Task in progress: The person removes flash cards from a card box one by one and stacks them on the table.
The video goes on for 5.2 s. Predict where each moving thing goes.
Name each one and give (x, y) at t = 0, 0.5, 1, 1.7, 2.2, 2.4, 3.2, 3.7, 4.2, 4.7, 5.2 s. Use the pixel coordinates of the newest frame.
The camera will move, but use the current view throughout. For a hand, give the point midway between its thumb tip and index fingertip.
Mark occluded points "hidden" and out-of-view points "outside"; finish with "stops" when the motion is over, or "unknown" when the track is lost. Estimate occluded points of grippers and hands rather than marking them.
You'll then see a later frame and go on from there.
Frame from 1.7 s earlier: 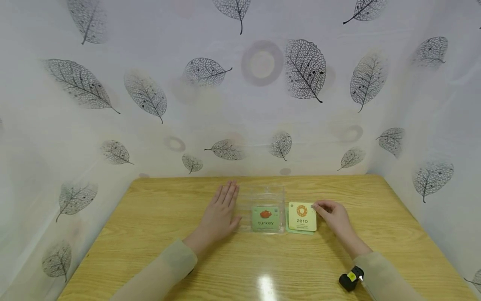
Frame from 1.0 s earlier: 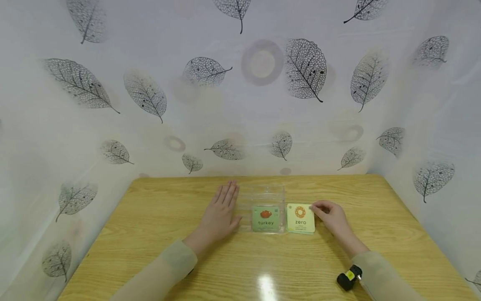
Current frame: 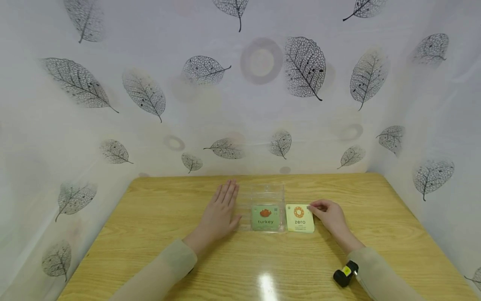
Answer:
right hand: (310, 208) (310, 208) (310, 207) (309, 206) (303, 205) (301, 204) (293, 202) (289, 204) (285, 206) (282, 207) (280, 209)

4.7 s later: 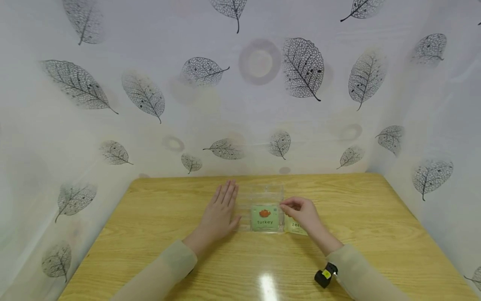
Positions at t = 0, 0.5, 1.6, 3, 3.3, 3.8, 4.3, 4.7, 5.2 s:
green turkey flash card: (265, 218) (265, 218) (265, 218) (269, 215) (270, 213) (271, 211) (273, 210) (275, 210) (278, 210)
right hand: (281, 207) (279, 209) (278, 211) (280, 206) (281, 204) (282, 202) (285, 201) (287, 201) (290, 201)

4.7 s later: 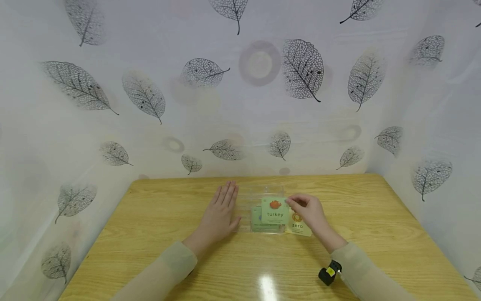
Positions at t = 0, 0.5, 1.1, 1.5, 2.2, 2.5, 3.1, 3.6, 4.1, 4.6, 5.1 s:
green turkey flash card: (275, 211) (278, 211) (284, 210) (288, 210) (293, 210) (296, 211) (300, 212) (300, 215) (299, 217) stops
right hand: (287, 202) (290, 201) (296, 201) (298, 201) (305, 201) (308, 201) (312, 203) (312, 206) stops

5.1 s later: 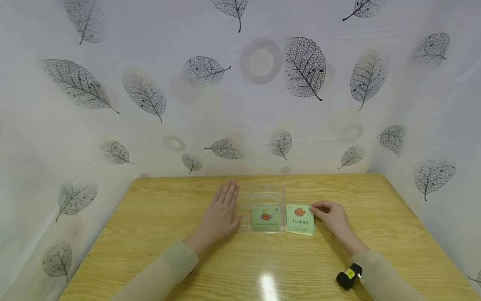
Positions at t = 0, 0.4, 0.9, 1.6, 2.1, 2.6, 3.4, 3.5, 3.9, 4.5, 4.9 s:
right hand: (311, 208) (310, 208) (312, 206) (311, 204) (309, 205) (307, 204) (300, 204) (299, 205) (295, 205) (288, 207) (285, 208)

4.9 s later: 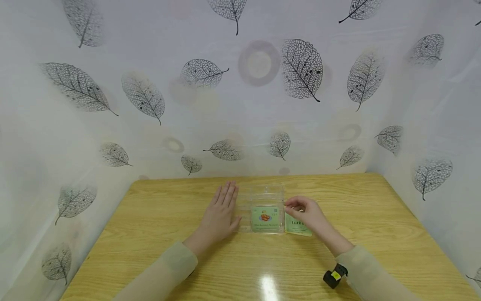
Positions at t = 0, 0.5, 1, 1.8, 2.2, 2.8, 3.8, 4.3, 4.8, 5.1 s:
green Mid-Autumn Festival flash card: (265, 219) (265, 219) (265, 219) (265, 219) (265, 219) (267, 219) (269, 217) (270, 215) (273, 211) (275, 210)

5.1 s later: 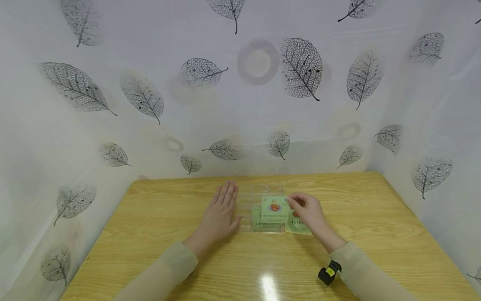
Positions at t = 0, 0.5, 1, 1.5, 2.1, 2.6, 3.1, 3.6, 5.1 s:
green Mid-Autumn Festival flash card: (275, 209) (279, 208) (286, 208) (291, 209) (298, 209) (300, 212) (299, 214) (299, 217) (297, 220)
right hand: (288, 200) (292, 199) (299, 199) (303, 199) (310, 199) (313, 202) (312, 205) stops

